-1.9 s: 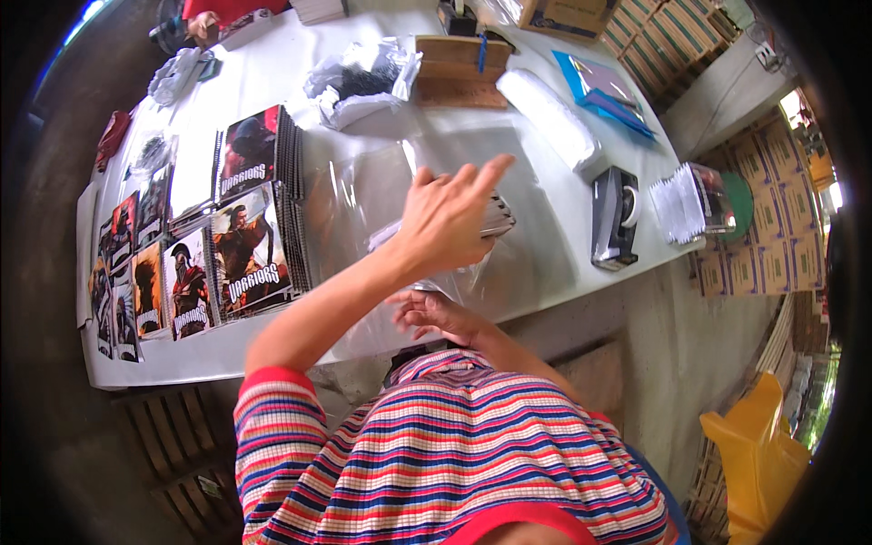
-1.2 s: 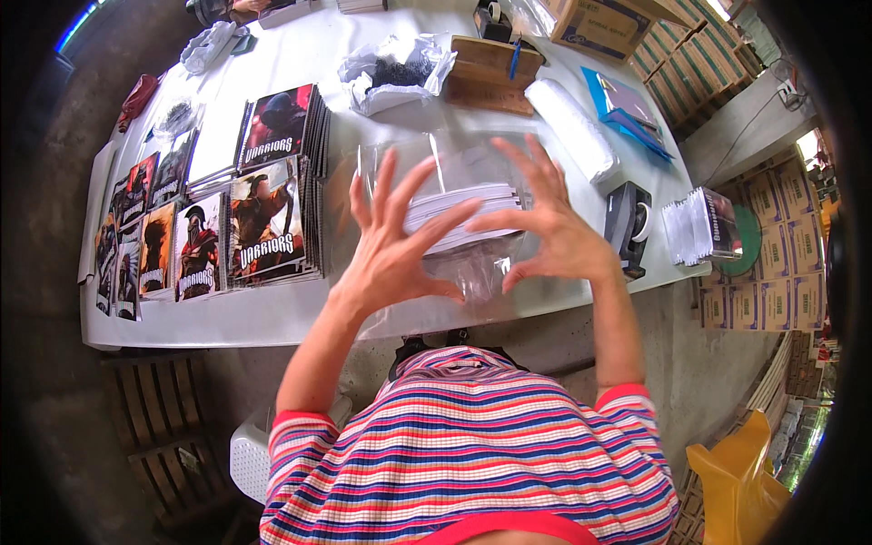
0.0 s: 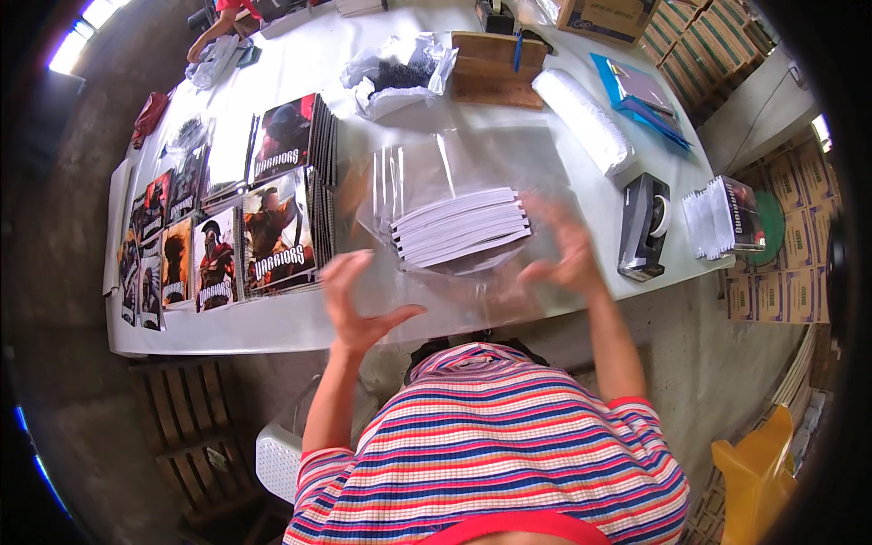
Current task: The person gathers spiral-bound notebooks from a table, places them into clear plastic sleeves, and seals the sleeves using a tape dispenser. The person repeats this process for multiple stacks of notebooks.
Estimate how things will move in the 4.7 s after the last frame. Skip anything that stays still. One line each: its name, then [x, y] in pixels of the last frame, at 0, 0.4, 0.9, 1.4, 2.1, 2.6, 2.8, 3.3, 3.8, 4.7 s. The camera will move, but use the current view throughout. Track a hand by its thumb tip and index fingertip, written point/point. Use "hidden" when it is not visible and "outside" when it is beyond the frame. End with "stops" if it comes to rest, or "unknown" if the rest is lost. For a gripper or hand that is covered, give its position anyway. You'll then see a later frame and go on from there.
left hand: [420, 302]/[371, 258] [434, 308]/[438, 245] [423, 303]/[465, 236] [396, 306]/[461, 236] [397, 297]/[467, 237] [424, 288]/[457, 241] [462, 243]/[457, 225] [451, 220]/[433, 192] [447, 195]/[431, 190] [442, 255]/[462, 228]
right hand: [523, 280]/[532, 203] [510, 284]/[473, 250] [442, 137]/[430, 131] [657, 250]/[649, 259] [493, 213]/[494, 116] [478, 248]/[460, 228] [478, 209]/[497, 131] [466, 197]/[474, 120] [480, 195]/[485, 186] [514, 285]/[483, 275]

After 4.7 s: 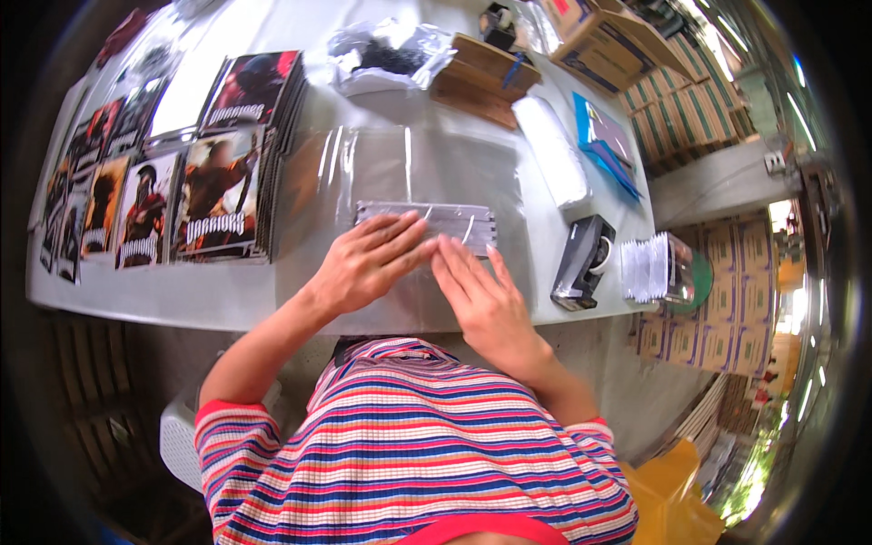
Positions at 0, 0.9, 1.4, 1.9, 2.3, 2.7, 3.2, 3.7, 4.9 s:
plastic-wrapped notebook bundle: [425, 232] [426, 224] [427, 225] [442, 235] [422, 231] [517, 261] [713, 284] [676, 266] [472, 371]
brown warrior cover notebook: [221, 193] [221, 193] [221, 193] [221, 193] [221, 193] [221, 193] [221, 193] [221, 193] [194, 203]
left hand: [404, 255]/[434, 232] [401, 253]/[422, 249] [403, 255]/[416, 245] [405, 286]/[436, 220] [339, 180]/[357, 158] [432, 249]/[449, 183] [449, 228]/[456, 198] [382, 276]/[376, 243] [134, 300]/[160, 273]
right hand: [469, 299]/[440, 283] [585, 321]/[584, 322] [504, 276]/[467, 299] [410, 267]/[413, 292] [515, 252]/[506, 240] [530, 280]/[527, 228] [729, 316]/[726, 299] [697, 284]/[690, 275] [221, 268]/[206, 248]

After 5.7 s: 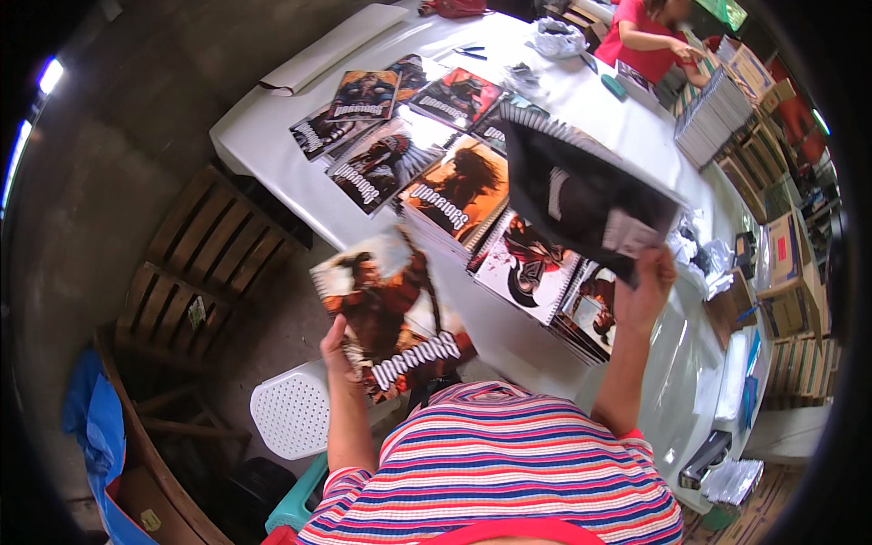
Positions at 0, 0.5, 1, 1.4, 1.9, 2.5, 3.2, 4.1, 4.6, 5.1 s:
stack of spiral notebooks: [388, 311] [398, 316] [370, 297] [366, 294] [351, 297] [351, 292] [329, 278] [345, 289] [368, 265] [396, 266]
white Spartan cover notebook: [586, 191] [403, 313] [376, 294] [373, 290] hidden hidden hidden hidden hidden hidden
orange cover notebook: [461, 188] [461, 188] [463, 190] [469, 187] [344, 282] [349, 290] hidden hidden hidden hidden
feather headdress cover notebook: [386, 161] [386, 161] [386, 161] [386, 161] [386, 161] [308, 208] [329, 270] hidden hidden hidden
grey knight cover notebook: [324, 131] [324, 131] [324, 131] [324, 131] [324, 131] [324, 131] [324, 131] [346, 301] hidden hidden
blue and orange cover notebook: [365, 95] [365, 95] [365, 95] [365, 95] [365, 95] [365, 95] [365, 95] [365, 103] [362, 258] [394, 263]
left hand: [332, 317]/[353, 301] [360, 346]/[380, 307] [341, 315]/[360, 297] [341, 308]/[357, 294] [320, 331]/[333, 288] [286, 297]/[315, 268] [307, 324]/[314, 287] [299, 315]/[332, 281] [303, 282]/[336, 250] [342, 287]/[363, 266]
right hand: [619, 257]/[627, 236] [442, 211]/[448, 182] [453, 241]/[449, 217] [466, 226]/[469, 212] [345, 321]/[336, 288] [359, 178]/[331, 170] [311, 156]/[285, 137] [329, 125]/[343, 98] [395, 216]/[364, 228] [466, 90]/[466, 90]

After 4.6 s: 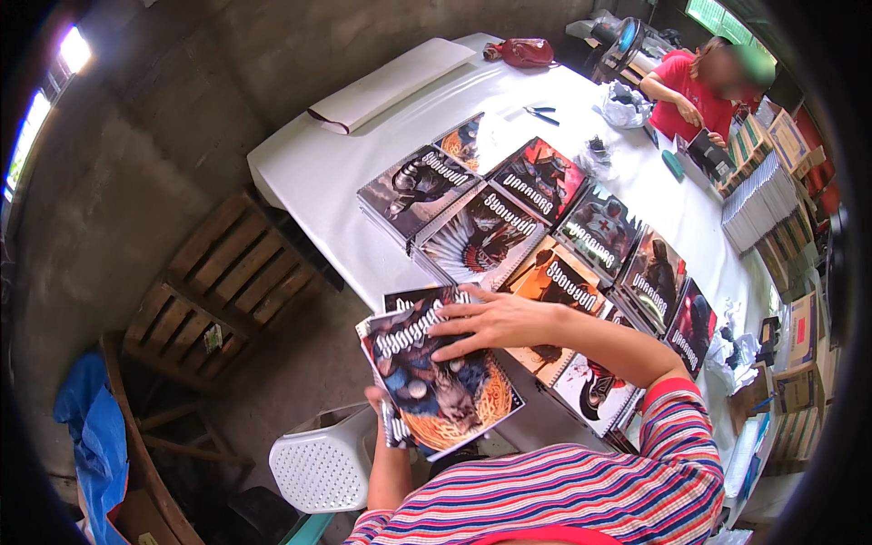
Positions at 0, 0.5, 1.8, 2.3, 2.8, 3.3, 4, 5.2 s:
stack of spiral notebooks: [436, 371] [459, 365] [493, 408] [506, 396] [516, 387] [506, 385] [516, 379] [578, 441]
blue and orange cover notebook: [439, 375] [462, 368] [466, 401] hidden hidden hidden hidden hidden
red samurai cover notebook: [538, 178] [537, 177] [538, 385] [525, 403] [510, 386] [506, 381] hidden hidden
crusader cover notebook: [599, 228] [599, 228] [599, 228] [599, 228] [608, 228] [607, 235] [506, 380] hidden
hooded assassin cover notebook: [654, 277] [654, 277] [654, 277] [654, 277] [654, 277] [655, 278] [657, 280] [575, 446]
dark red ninja cover notebook: [692, 324] [692, 324] [692, 324] [692, 324] [692, 324] [692, 324] [692, 324] [738, 349]
left hand: [362, 381]/[400, 348] [400, 383]/[423, 359] [412, 403]/[477, 345] unknown
right hand: [478, 329]/[443, 341] [555, 177]/[554, 177] [558, 452]/[551, 444] [576, 443]/[571, 437] [591, 253]/[612, 220] [673, 287]/[671, 271] [655, 302]/[660, 290] [749, 407]/[755, 402]

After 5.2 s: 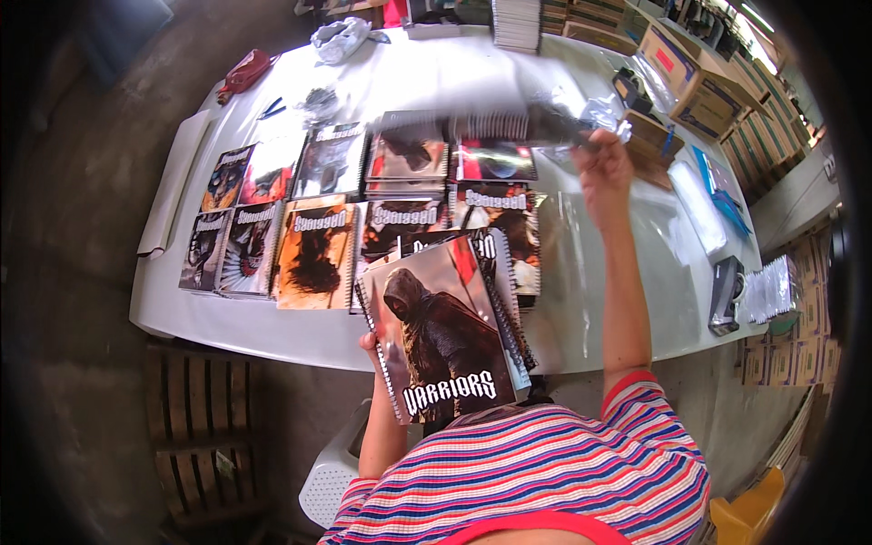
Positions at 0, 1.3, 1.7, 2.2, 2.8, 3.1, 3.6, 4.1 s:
stack of spiral notebooks: [443, 327] [649, 295] [639, 303] [636, 312] [622, 272] stops
left hand: [361, 325]/[395, 299] [644, 324]/[602, 261] [625, 313]/[601, 280] [615, 307]/[597, 284] [571, 291]/[542, 272] [598, 286]/[578, 250] [594, 304]/[594, 237] [648, 304]/[621, 246]
right hand: [585, 151]/[587, 141] [660, 311]/[666, 261] [642, 323]/[658, 273] [647, 312]/[648, 283] [632, 272]/[627, 276] [631, 274]/[625, 278] [629, 272]/[623, 274] [621, 275]/[623, 277]

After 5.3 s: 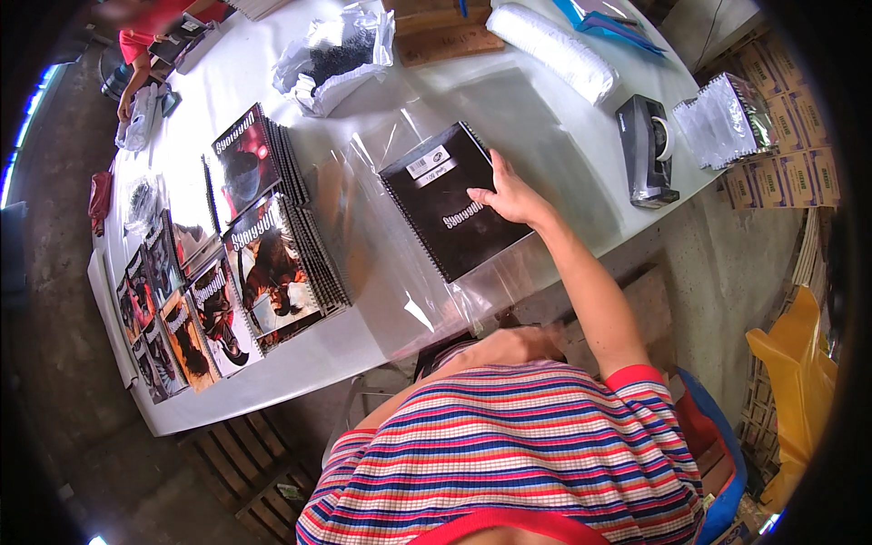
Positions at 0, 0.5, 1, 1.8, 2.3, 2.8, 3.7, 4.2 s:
clear plastic sheet: [463, 211] [472, 209] [492, 192] [460, 211] [468, 209] [465, 205] [467, 211] [460, 211]
left hand: [524, 335]/[541, 316] [461, 251]/[442, 196] [467, 249]/[447, 193] [473, 253]/[496, 180] [474, 252]/[472, 182] [478, 254]/[478, 187] [488, 230]/[441, 174] [451, 225]/[423, 177]
right hand: [468, 194]/[493, 151] [545, 197]/[572, 176] [568, 159]/[573, 155] [485, 221]/[482, 215] [595, 150]/[588, 125] [421, 98]/[423, 52] [469, 209]/[435, 187] [497, 283]/[449, 248]

